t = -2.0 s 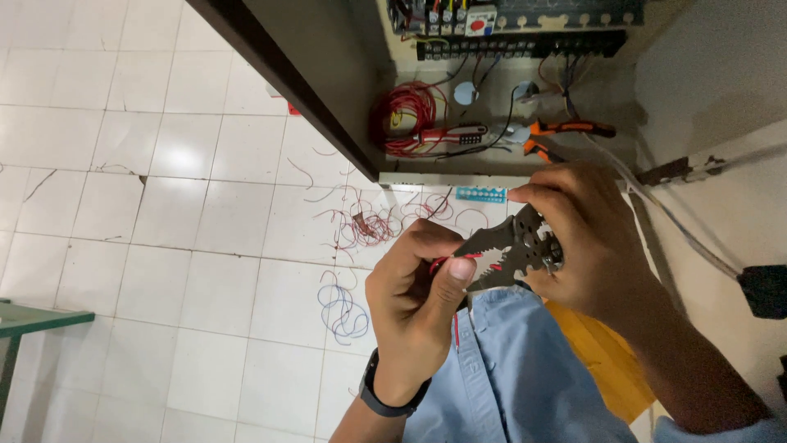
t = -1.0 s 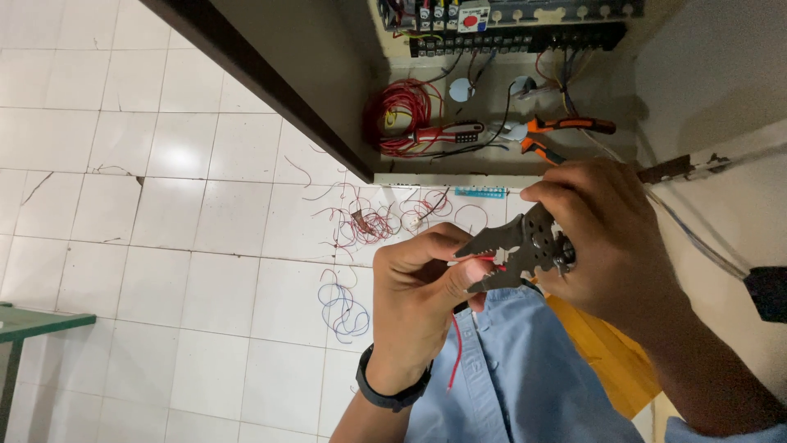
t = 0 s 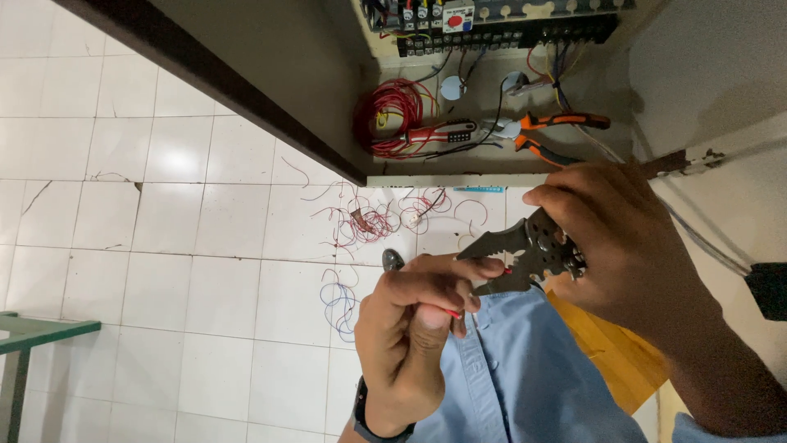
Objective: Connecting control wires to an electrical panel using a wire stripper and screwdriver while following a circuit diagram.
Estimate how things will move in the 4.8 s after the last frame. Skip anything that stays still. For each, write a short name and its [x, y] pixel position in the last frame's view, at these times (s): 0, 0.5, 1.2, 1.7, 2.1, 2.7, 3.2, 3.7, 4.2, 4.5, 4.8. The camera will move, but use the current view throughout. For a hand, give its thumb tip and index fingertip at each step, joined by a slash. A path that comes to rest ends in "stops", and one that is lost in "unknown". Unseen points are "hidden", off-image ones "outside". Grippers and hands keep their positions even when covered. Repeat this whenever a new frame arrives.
grey wire stripper: [548, 246] [538, 249] [558, 242] [547, 262] [545, 249] [547, 259] [540, 257] [545, 270] [550, 273] [522, 247] [509, 248]
short red wire: [453, 314] [471, 339] [415, 303] [485, 288] [486, 272] [487, 284] [481, 273] [484, 301] [495, 296] [466, 251] [471, 255]
left hand: [430, 305]/[455, 304] [458, 322]/[458, 338] [401, 292]/[411, 290] [481, 286]/[468, 284] [480, 264]/[469, 266] [480, 271]/[479, 281] [468, 267]/[470, 279] [478, 292]/[479, 304] [489, 296]/[494, 310] [459, 262]/[455, 290] [460, 276]/[452, 295]
right hand: [572, 259]/[535, 202] [584, 251]/[534, 205] [587, 242]/[550, 194] [571, 231]/[537, 206] [555, 231]/[539, 199] [578, 236]/[543, 207] [539, 227]/[543, 230] [550, 238]/[532, 220] [526, 242]/[556, 248] [491, 274]/[527, 222] [499, 263]/[518, 231]

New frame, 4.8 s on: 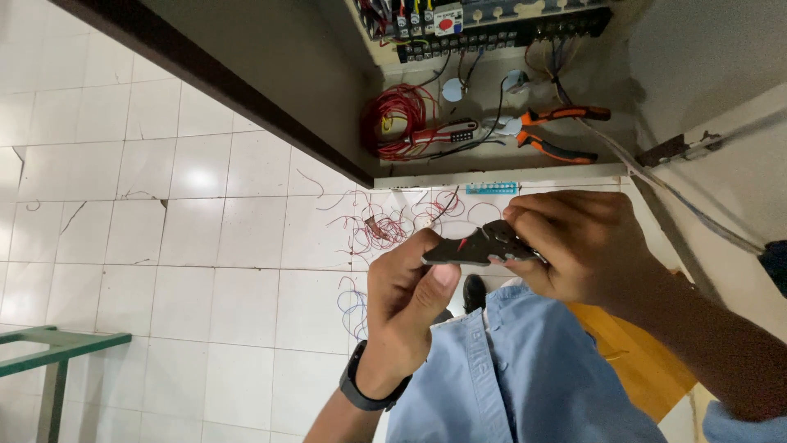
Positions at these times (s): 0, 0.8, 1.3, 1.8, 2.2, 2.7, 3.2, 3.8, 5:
grey wire stripper: [507, 241] [525, 269] [527, 311] [528, 314] [529, 307] [533, 311] [529, 321] [507, 307] [450, 287]
short red wire: [462, 245] [439, 313] [462, 373] [470, 371] [472, 361] [480, 374] [469, 368] [455, 366] [411, 369]
left hand: [451, 264]/[447, 284] [418, 316]/[443, 311] [431, 363]/[448, 364] [454, 350]/[456, 375] [445, 355]/[460, 360] [445, 370]/[468, 381] [471, 388]/[460, 392] [463, 412]/[473, 410] [406, 392]/[420, 415]
right hand: [498, 255]/[515, 225] [537, 259]/[502, 235] [511, 286]/[485, 236] [520, 268]/[493, 244] [527, 273]/[500, 244] [521, 287]/[499, 240] [527, 374]/[501, 261] [511, 309]/[481, 247] [445, 314]/[433, 250]

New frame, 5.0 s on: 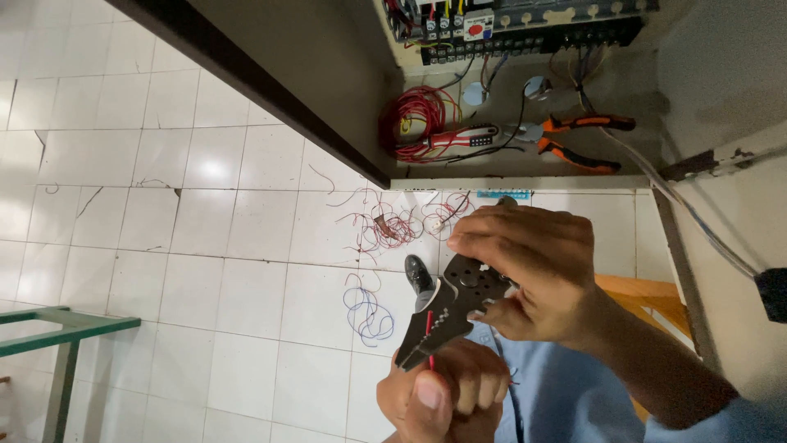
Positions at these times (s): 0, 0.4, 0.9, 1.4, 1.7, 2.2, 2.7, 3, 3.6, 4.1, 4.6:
grey wire stripper: [475, 283] [465, 271] [486, 279] [501, 296] [643, 185] [621, 311] [616, 393] [606, 353] [513, 394] [494, 224] [514, 273]
short red wire: [432, 362] [418, 349] [438, 343] [463, 361] [478, 384] [482, 386] [495, 398] [426, 417] [420, 366] [421, 262] [457, 294]
left hand: [429, 383]/[438, 408] [413, 371]/[431, 407] [430, 382]/[432, 411] [455, 406]/[454, 425] [461, 412]/[451, 434] [455, 407]/[481, 430] [478, 413]/[438, 441] [399, 440]/outside [416, 372]/[421, 359] [396, 286]/[407, 297] [458, 302]/[459, 299]
right hand: [470, 309]/[457, 246] [459, 296]/[448, 239] [490, 307]/[457, 246] [521, 280]/[469, 259] [552, 246]/[518, 199] [524, 332]/[502, 307] [520, 394]/[519, 383] [523, 360]/[502, 333] [443, 381]/[438, 364] [447, 242]/[437, 245] [479, 276]/[458, 270]

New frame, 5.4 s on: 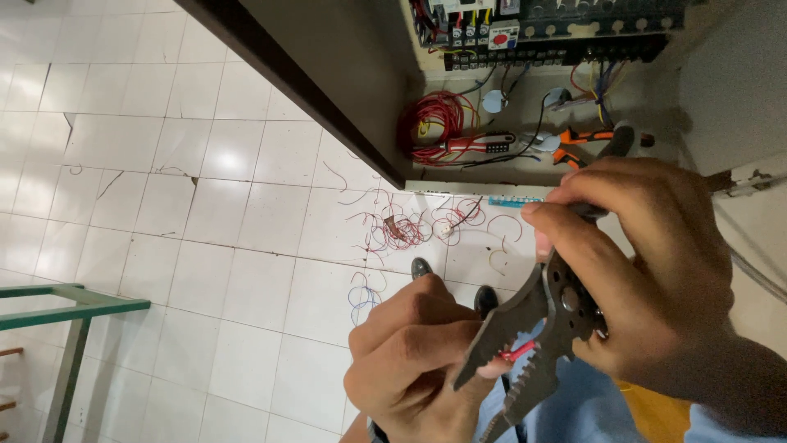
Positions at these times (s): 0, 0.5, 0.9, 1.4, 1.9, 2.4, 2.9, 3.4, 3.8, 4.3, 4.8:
grey wire stripper: [572, 299] [568, 305] [563, 309] [550, 305] [538, 284] [542, 295] [648, 68] [492, 175] [510, 134] [503, 127] [503, 127]
short red wire: [514, 354] [511, 355] [512, 362] [511, 355] [477, 372] [493, 349] [423, 389] [449, 390] [447, 363] [474, 360] [488, 360]
left hand: [509, 344]/[494, 345] [512, 357]/[485, 358] [504, 346]/[487, 360] [488, 391]/[472, 394] [465, 394]/[444, 408] [468, 399]/[450, 420] [408, 405]/[416, 436] [421, 400]/[413, 433] [425, 364]/[416, 387] [448, 361]/[424, 385] [467, 361]/[435, 390]
right hand: [564, 255]/[539, 211] [540, 266]/[530, 219] [522, 258]/[534, 233] [488, 267]/[527, 265] [459, 280]/[504, 239] [522, 314]/[539, 259] [484, 191]/[510, 186] [452, 188]/[495, 157] [499, 147]/[522, 111] [511, 213]/[489, 204] [518, 357]/[499, 337]

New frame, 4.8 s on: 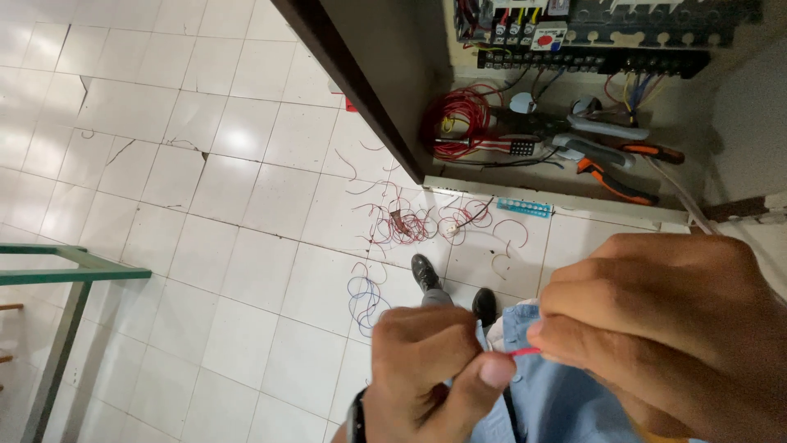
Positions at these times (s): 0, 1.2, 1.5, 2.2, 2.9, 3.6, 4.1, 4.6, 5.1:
short red wire: [520, 353] [487, 292] [500, 280] [503, 164] [557, 251] [540, 283] [523, 295] [531, 286] [464, 237]
left hand: [501, 352]/[459, 379] [466, 284]/[463, 287] [478, 264]/[485, 266] [602, 253]/[587, 259] [549, 254]/[551, 239] [526, 275]/[497, 313] [512, 299]/[506, 296] [516, 274]/[498, 291] [421, 203]/[441, 161]
right hand: [552, 353]/[533, 332] [534, 289]/[528, 294] [547, 279]/[527, 265] [591, 187]/[555, 160] [537, 251]/[546, 262] [561, 289]/[559, 283] [564, 293]/[542, 283] [582, 265]/[572, 287] [603, 215]/[598, 214]

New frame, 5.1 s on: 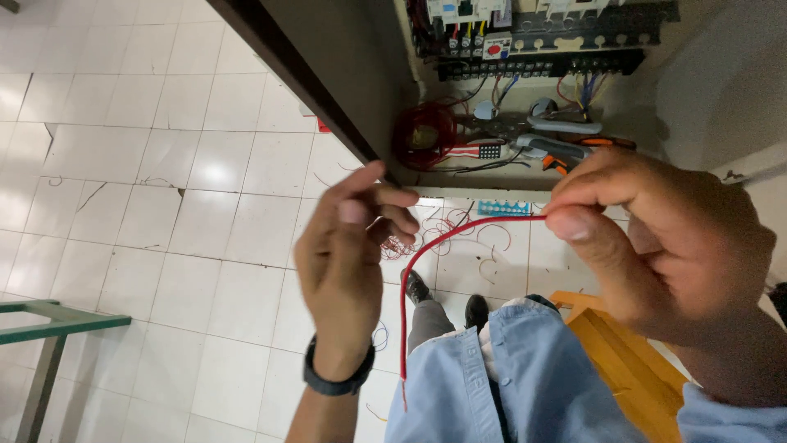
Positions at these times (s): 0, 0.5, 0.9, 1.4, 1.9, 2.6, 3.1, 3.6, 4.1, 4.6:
short red wire: [430, 245] [358, 197] [321, 213] [349, 170] outside outside outside outside outside outside
red and white screwdriver: [460, 151] [460, 151] [460, 151] [455, 150] [515, 117] [471, 91] [454, 48] [453, 76] [445, 73] [442, 40]
left hand: [386, 217]/[402, 176] [428, 169]/[438, 164] [382, 183]/[372, 179] [402, 183]/[394, 184] outside outside outside outside outside outside
right hand: [550, 212]/[548, 211] [549, 143]/[554, 141] [543, 145]/[554, 158] [487, 151]/[476, 134] [513, 151]/[529, 107] [469, 182]/[498, 135] [443, 128]/[458, 99] [439, 148]/[458, 131] [422, 145]/[443, 131] [417, 117]/[441, 88]

